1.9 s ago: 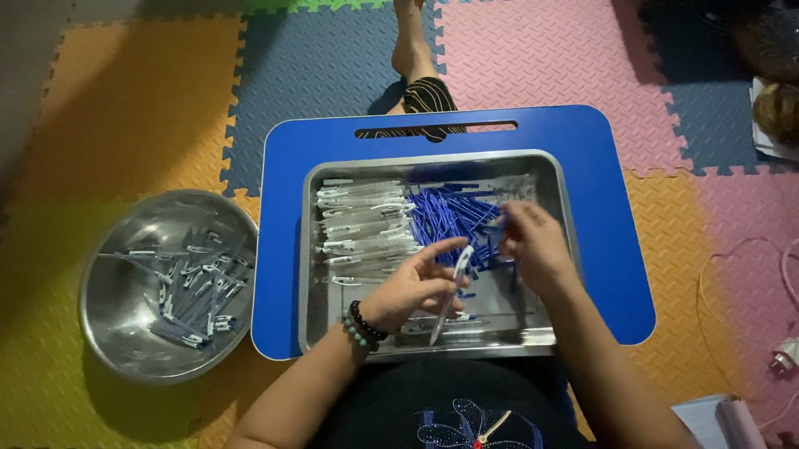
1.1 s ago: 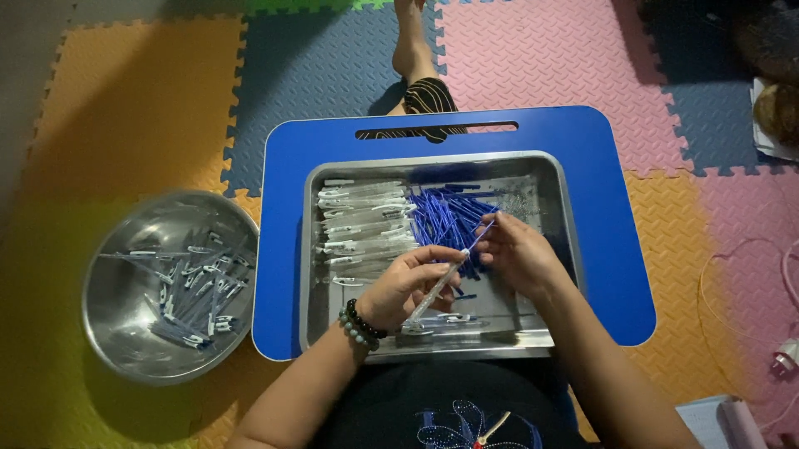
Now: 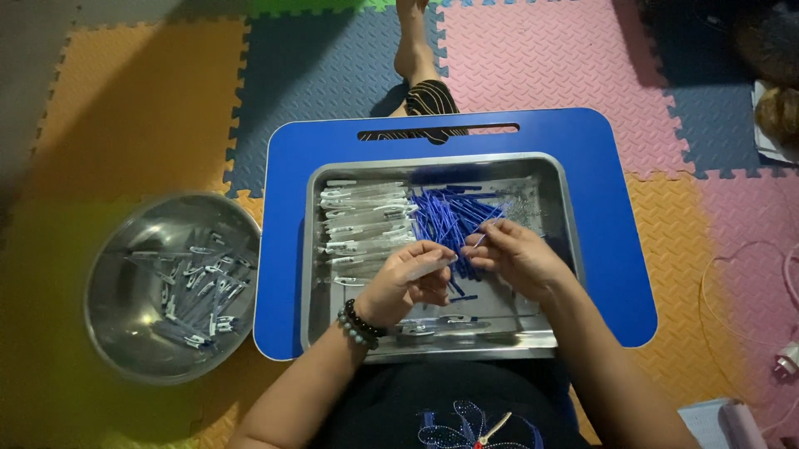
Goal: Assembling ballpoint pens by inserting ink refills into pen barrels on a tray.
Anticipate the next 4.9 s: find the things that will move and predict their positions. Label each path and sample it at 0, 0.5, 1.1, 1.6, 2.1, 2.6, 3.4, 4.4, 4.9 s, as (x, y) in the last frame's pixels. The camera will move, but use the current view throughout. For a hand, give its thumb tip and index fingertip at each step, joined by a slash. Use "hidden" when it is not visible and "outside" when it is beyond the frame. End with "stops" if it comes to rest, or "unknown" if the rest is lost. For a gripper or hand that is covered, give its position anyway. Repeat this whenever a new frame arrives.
clear pen barrel with white clip: (428, 267) (338, 211) (360, 229) stops
clear pen barrel with white clip: (437, 321) (437, 321) (447, 317) (447, 296) (445, 266) (443, 266) (443, 267) (458, 304) (453, 293)
thin blue ink refill: (483, 237) (572, 186) (574, 190) (561, 199) (501, 241) (501, 244) (503, 242) (493, 224) (476, 235)
left hand: (441, 250)/(449, 251) (349, 216)/(343, 212) (441, 320)/(442, 320) (446, 305)/(449, 300) (450, 269)/(445, 235) (450, 269)/(441, 235) (452, 270)/(445, 238) (463, 306)/(472, 273) (459, 291)/(457, 234)
right hand: (492, 225)/(487, 227) (554, 195)/(557, 194) (558, 193)/(557, 192) (519, 213)/(529, 203) (456, 257)/(459, 245) (455, 261)/(458, 249) (463, 250)/(473, 223) (506, 205)/(498, 209) (484, 223)/(468, 231)

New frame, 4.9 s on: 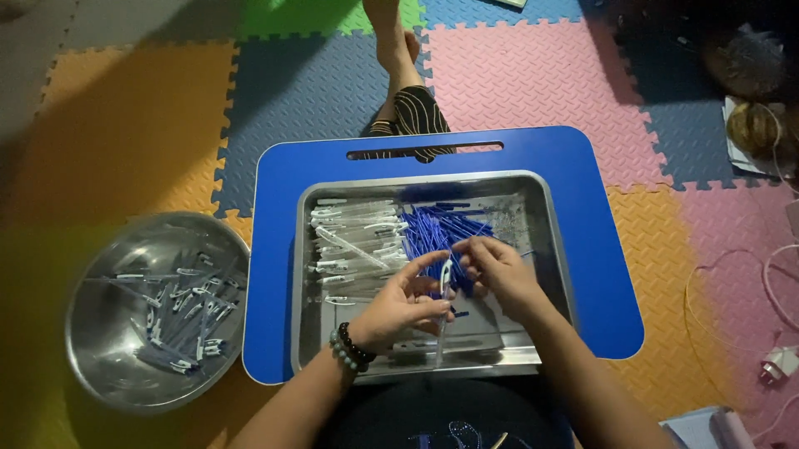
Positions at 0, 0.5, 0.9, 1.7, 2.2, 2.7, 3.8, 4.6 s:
clear pen barrel with white clip: (443, 309) (435, 317) (418, 307) (370, 236) hidden hidden hidden hidden
clear pen barrel with white clip: (437, 348) (437, 348) (437, 348) (437, 348) (441, 345) (419, 313) (431, 293) (431, 292)
thin blue ink refill: (464, 249) (466, 253) (471, 248) (547, 204) (550, 203) (557, 203) (488, 260) (481, 275)
left hand: (449, 306)/(446, 250) (446, 295)/(451, 271) (429, 279)/(432, 250) (362, 238)/(376, 224) (419, 344)/(419, 336) (419, 315)/(432, 302) (438, 294)/(434, 249) (440, 293)/(431, 250)
right hand: (472, 238)/(457, 246) (478, 231)/(463, 239) (482, 236)/(473, 238) (535, 208)/(534, 205) (539, 212)/(541, 205) (548, 207)/(551, 204) (448, 270)/(452, 267) (443, 279)/(449, 271)

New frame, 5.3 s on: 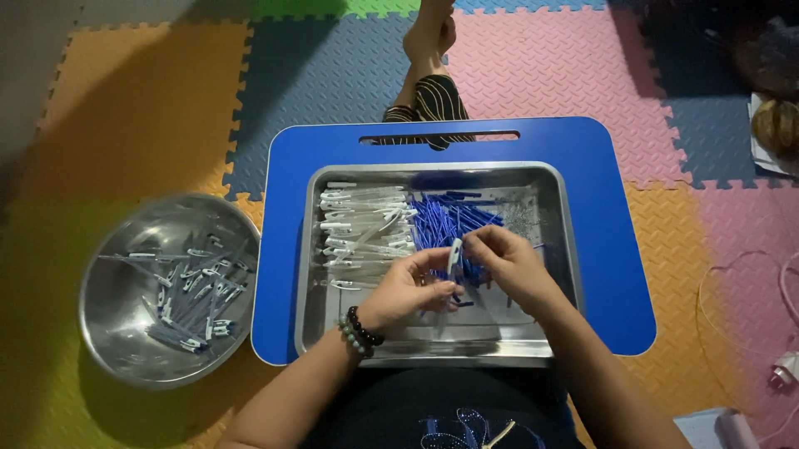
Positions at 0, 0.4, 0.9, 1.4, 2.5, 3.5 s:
clear pen barrel with white clip: (451, 282) (451, 304) (446, 301) (434, 303) (366, 213) hidden
thin blue ink refill: (481, 253) (496, 229) (468, 255) (468, 258) (544, 210) (560, 196)
left hand: (450, 287)/(451, 249) (455, 306)/(467, 270) (454, 286)/(459, 252) (447, 277)/(447, 271) (367, 221)/(371, 201) (398, 297)/(412, 271)
right hand: (468, 240)/(463, 244) (503, 212)/(495, 215) (478, 239)/(454, 245) (478, 246)/(465, 247) (558, 202)/(557, 196) (566, 193)/(567, 190)

